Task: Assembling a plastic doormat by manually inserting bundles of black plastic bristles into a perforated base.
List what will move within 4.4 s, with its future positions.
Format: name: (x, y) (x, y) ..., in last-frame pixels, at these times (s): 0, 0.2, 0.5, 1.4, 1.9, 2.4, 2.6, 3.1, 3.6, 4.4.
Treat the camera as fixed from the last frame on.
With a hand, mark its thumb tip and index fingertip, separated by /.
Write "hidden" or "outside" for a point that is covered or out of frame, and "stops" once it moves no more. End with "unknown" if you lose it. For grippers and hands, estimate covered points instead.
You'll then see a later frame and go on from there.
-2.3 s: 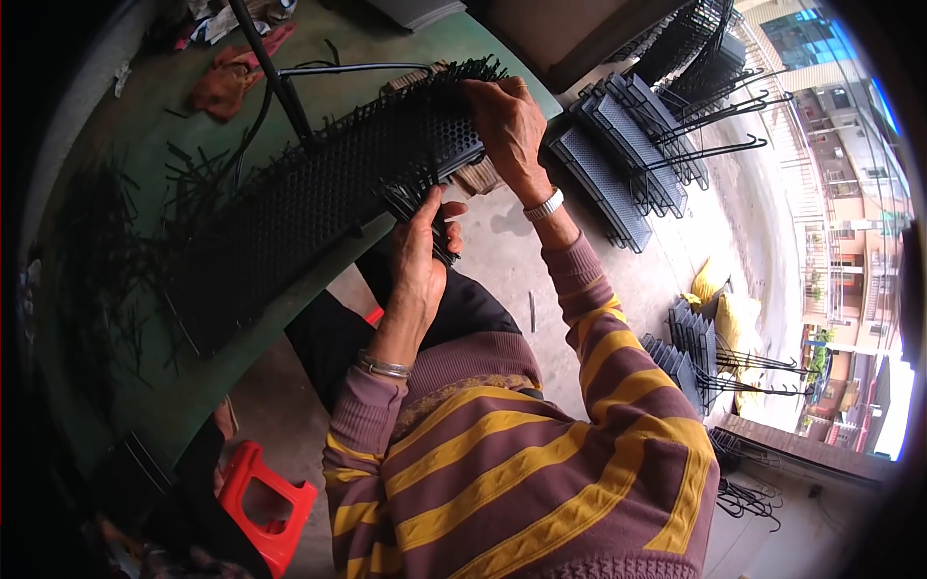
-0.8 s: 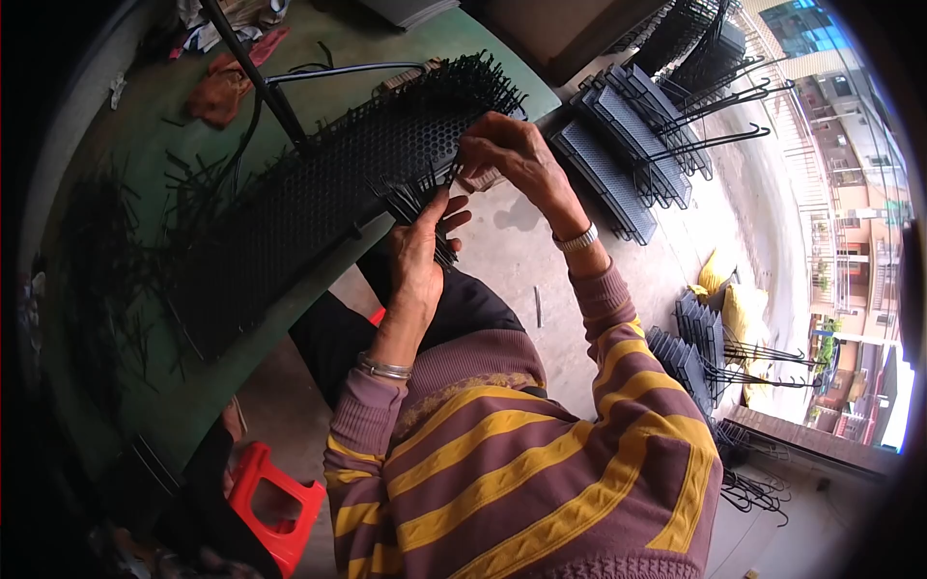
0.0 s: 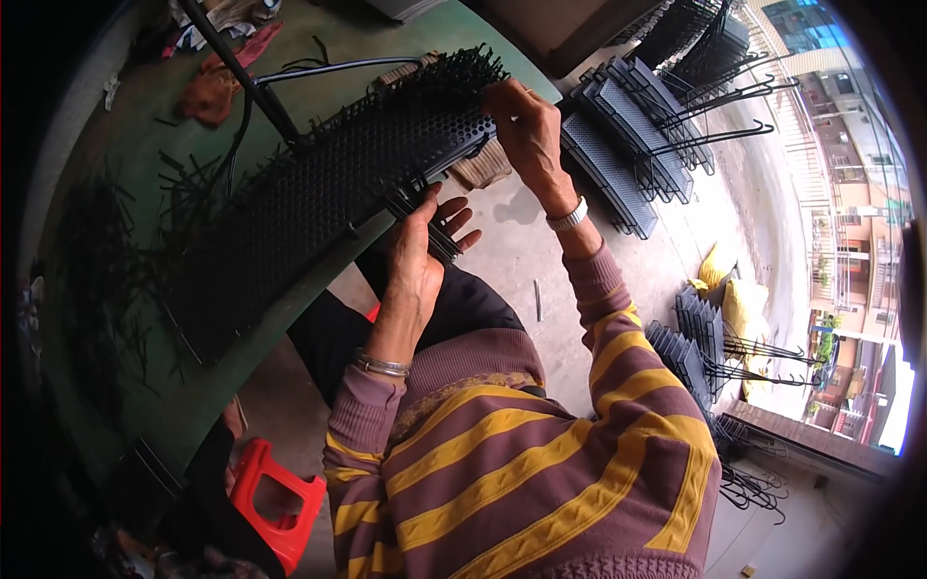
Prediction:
bundle of black plastic bristles: (423, 214) (422, 211) (418, 210) (423, 213) (419, 213) (422, 212) (422, 211) (429, 209) (430, 211) (445, 213)
single black plastic bristle: hidden hidden hidden (457, 187) (496, 114) (493, 110) hidden hidden hidden hidden
left hand: (432, 192)/(442, 187) (431, 190)/(438, 188) (430, 188)/(435, 190) (450, 193)/(455, 193) (430, 189)/(439, 186) (432, 190)/(444, 187) (437, 190)/(450, 187) (445, 193)/(452, 196) (446, 192)/(454, 197) (472, 199)/(480, 206)
right hand: (493, 98)/(489, 94) (476, 92)/(476, 88) (473, 97)/(467, 90) (477, 149)/(473, 155) (515, 96)/(514, 92) (509, 96)/(507, 93) (502, 95)/(497, 90) (483, 95)/(480, 87) (483, 92)/(480, 79) (478, 164)/(469, 170)

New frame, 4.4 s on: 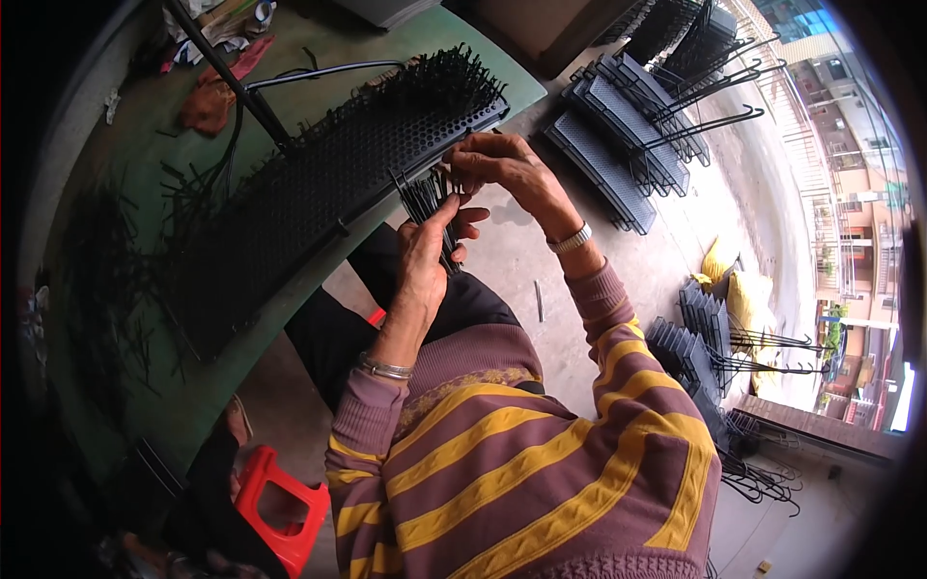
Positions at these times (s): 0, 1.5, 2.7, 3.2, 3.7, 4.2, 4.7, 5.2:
bundle of black plastic bristles: (432, 207) (418, 200) (418, 200) (418, 200) (416, 201) stops
single black plastic bristle: (449, 174) (478, 100) hidden hidden hidden hidden hidden hidden
left hand: (456, 192)/(466, 199) (427, 177)/(438, 174) (429, 179)/(440, 179) (431, 181)/(439, 179) (427, 181)/(438, 181) (429, 182)/(438, 183) (428, 181)/(437, 181) (438, 187)/(445, 186)
right hand: (460, 156)/(453, 164) (501, 83)/(491, 79) (496, 88)/(487, 82) (503, 93)/(488, 81) (488, 96)/(480, 88) (482, 98)/(469, 83) (480, 105)/(483, 77) (443, 151)/(440, 156)

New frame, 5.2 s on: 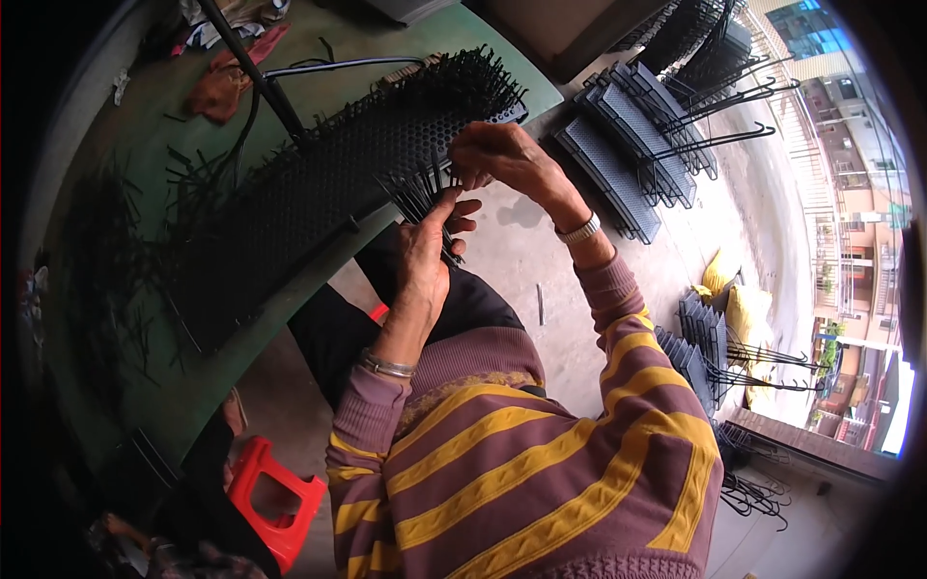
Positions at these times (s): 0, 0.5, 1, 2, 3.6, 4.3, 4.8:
single black plastic bristle: (450, 171) (460, 105) (456, 108) hidden hidden hidden hidden
left hand: (453, 189)/(460, 189) (435, 180)/(445, 181) (433, 188)/(444, 182) (433, 181)/(440, 183) (432, 178)/(438, 181) (430, 188)/(440, 179) (433, 189)/(443, 184)
right hand: (460, 154)/(457, 158) (481, 84)/(479, 77) (477, 83)/(474, 77) (452, 96)/(444, 83) (488, 106)/(489, 105) (490, 94)/(487, 91) (476, 89)/(472, 86)

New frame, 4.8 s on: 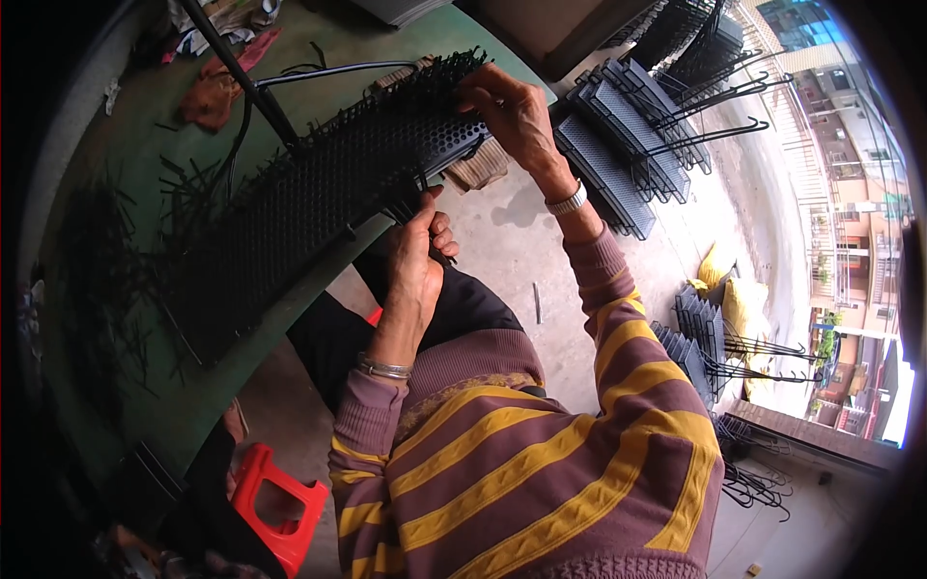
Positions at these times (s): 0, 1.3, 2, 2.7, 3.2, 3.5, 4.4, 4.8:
single black plastic bristle: hidden hidden (478, 144) (487, 119) hidden hidden hidden hidden
single black plastic bristle: hidden hidden hidden hidden hidden hidden (447, 175) (484, 143)
left hand: (429, 193)/(439, 188) (437, 189)/(449, 191) (431, 180)/(445, 186) (431, 194)/(444, 190) (432, 192)/(444, 197) (433, 192)/(446, 194) (452, 195)/(461, 198) (437, 190)/(446, 191)
right hand: (470, 92)/(467, 89) (458, 118)/(454, 96) (500, 121)/(499, 119) (502, 100)/(501, 94) (494, 100)/(486, 97) (485, 106)/(479, 101) (458, 161)/(454, 158) (509, 119)/(512, 116)

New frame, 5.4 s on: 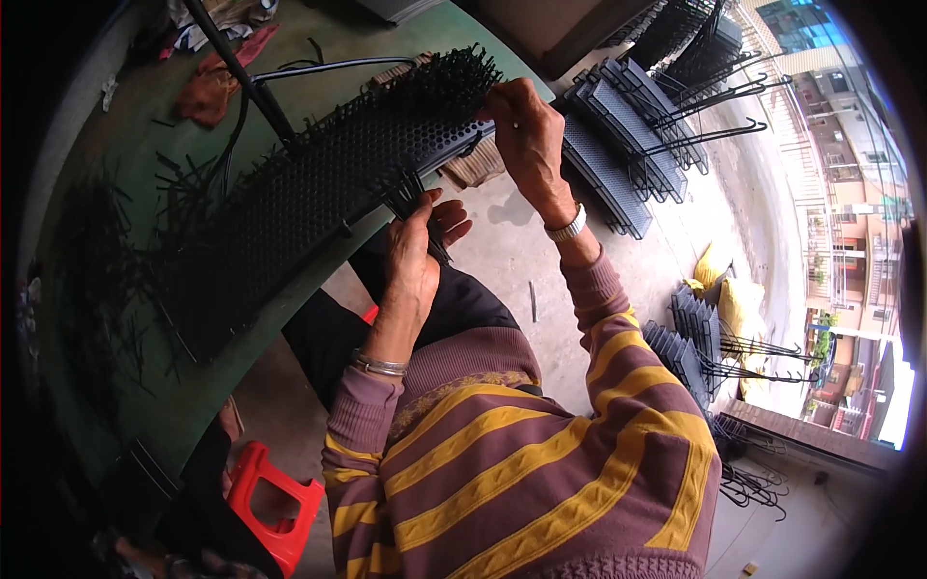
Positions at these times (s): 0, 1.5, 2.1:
right hand: (497, 98)/(500, 95) (513, 113)/(515, 111) (508, 100)/(507, 99)

